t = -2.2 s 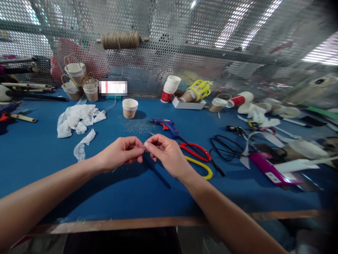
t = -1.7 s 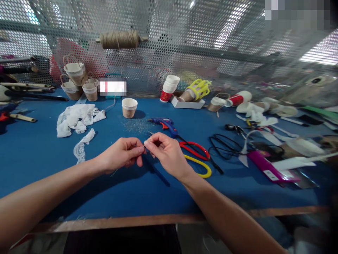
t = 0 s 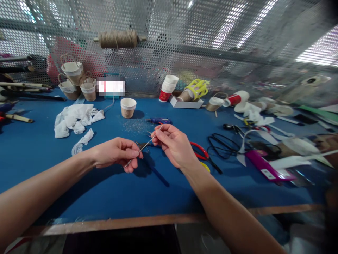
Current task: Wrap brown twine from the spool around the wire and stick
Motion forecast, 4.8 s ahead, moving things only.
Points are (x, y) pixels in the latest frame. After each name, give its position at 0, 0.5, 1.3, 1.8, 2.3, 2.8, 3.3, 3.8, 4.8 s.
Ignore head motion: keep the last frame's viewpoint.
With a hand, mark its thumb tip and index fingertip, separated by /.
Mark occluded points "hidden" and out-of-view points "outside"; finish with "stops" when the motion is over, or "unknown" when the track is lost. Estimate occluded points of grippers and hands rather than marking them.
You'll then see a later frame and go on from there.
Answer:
thin metal wire: (143, 147) (145, 145) (144, 146) (144, 146) (144, 144) (141, 146) (121, 123) (126, 124) (138, 136)
dark blue-handled pliers: (148, 164) (148, 164) (148, 164) (148, 164) (148, 164) (148, 164) (142, 150) (171, 92) (158, 105)
left hand: (140, 153)/(140, 157) (145, 153)/(140, 159) (147, 148)/(142, 154) (145, 148)/(143, 155) (143, 146)/(142, 154) (142, 147)/(140, 156) (125, 123)/(125, 127) (129, 128)/(128, 133) (135, 136)/(135, 146)
right hand: (156, 130)/(157, 129) (143, 144)/(144, 143) (147, 138)/(145, 142) (147, 139)/(145, 144) (150, 134)/(150, 137) (147, 136)/(146, 140) (146, 166)/(149, 166) (174, 99)/(178, 102) (137, 128)/(138, 132)

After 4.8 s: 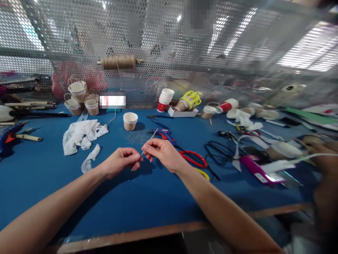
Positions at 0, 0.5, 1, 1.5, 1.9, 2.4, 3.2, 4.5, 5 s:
thin metal wire: (143, 152) (147, 153) (146, 155) (139, 149) (133, 152) (132, 159) (129, 154) stops
blue hot glue gun: (165, 135) (165, 135) (165, 135) (165, 135) (165, 135) (172, 128) (184, 136) (168, 146) (168, 147)
left hand: (141, 154)/(141, 161) (151, 155)/(148, 161) (150, 157)/(148, 165) (145, 149)/(144, 154) (141, 146)/(143, 149) (139, 141)/(138, 147) stops
right hand: (143, 145)/(143, 149) (150, 145)/(146, 149) (147, 150)/(147, 152) (145, 147)/(143, 147) (169, 141)/(169, 141) (166, 141)/(168, 141) (169, 143)/(168, 142) (159, 149)/(158, 150) (157, 149)/(159, 153)

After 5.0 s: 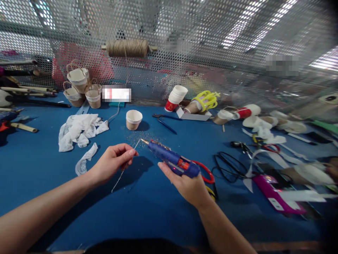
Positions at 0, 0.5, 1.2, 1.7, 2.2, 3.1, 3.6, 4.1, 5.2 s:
right hand: (160, 162)/(161, 165) (161, 161)/(162, 164) (162, 164)/(163, 166) (162, 166)/(160, 167) (163, 167)/(160, 169) (163, 165)/(166, 174) (163, 165)/(163, 167) (165, 167)/(160, 166) (164, 167)/(162, 168)

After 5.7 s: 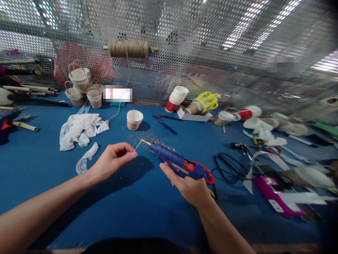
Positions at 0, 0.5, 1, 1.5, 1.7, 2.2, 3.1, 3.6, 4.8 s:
right hand: (162, 164)/(164, 168) (162, 166)/(162, 168) (164, 167)/(163, 171) (164, 163)/(170, 174) (165, 163)/(170, 174) (164, 164)/(169, 174) (162, 165)/(164, 166) (162, 165)/(163, 166) (164, 164)/(165, 170)

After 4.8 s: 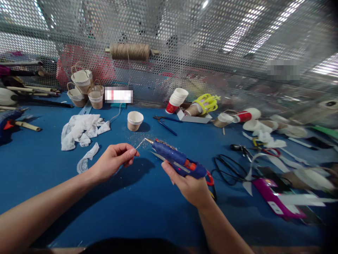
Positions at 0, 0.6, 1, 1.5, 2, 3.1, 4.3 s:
thin metal wire: (129, 158) (129, 159) (127, 159) (126, 152) (127, 153) (129, 153) (137, 154)
blue hot glue gun: (177, 159) (178, 159) (179, 155) (184, 141) (178, 134) (174, 141) (174, 141)
left hand: (137, 150)/(138, 157) (138, 151)/(138, 159) (137, 148)/(138, 156) (133, 144)/(134, 151) (133, 145)/(134, 152) (136, 147)/(136, 155) (142, 154)/(139, 164)
right hand: (164, 164)/(165, 170) (164, 167)/(163, 170) (165, 162)/(163, 164) (173, 144)/(174, 147) (172, 132)/(174, 137) (168, 127)/(170, 125) (140, 151)/(139, 152)

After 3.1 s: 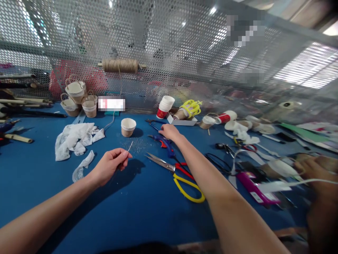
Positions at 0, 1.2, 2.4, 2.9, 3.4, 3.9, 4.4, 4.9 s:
thin metal wire: (125, 157) (131, 158) (140, 167) (143, 166) (144, 165) (146, 166) (145, 169) (141, 172)
brown twine strand: (114, 116) (114, 116) (117, 123) (115, 138) (107, 146) (119, 130) stops
left hand: (131, 151)/(131, 159) (136, 157)/(134, 167) (114, 147)/(119, 148) (128, 171)/(126, 176) (137, 184)/(138, 197) (137, 154)/(139, 159) (136, 154)/(136, 159) (140, 158)/(140, 162)
right hand: (160, 131)/(161, 129) (135, 154)/(134, 156) (141, 157)/(141, 161) (145, 155)/(145, 158) (146, 155)/(146, 158) (147, 155)/(147, 157) (144, 162)/(144, 165) (140, 163)/(141, 167)

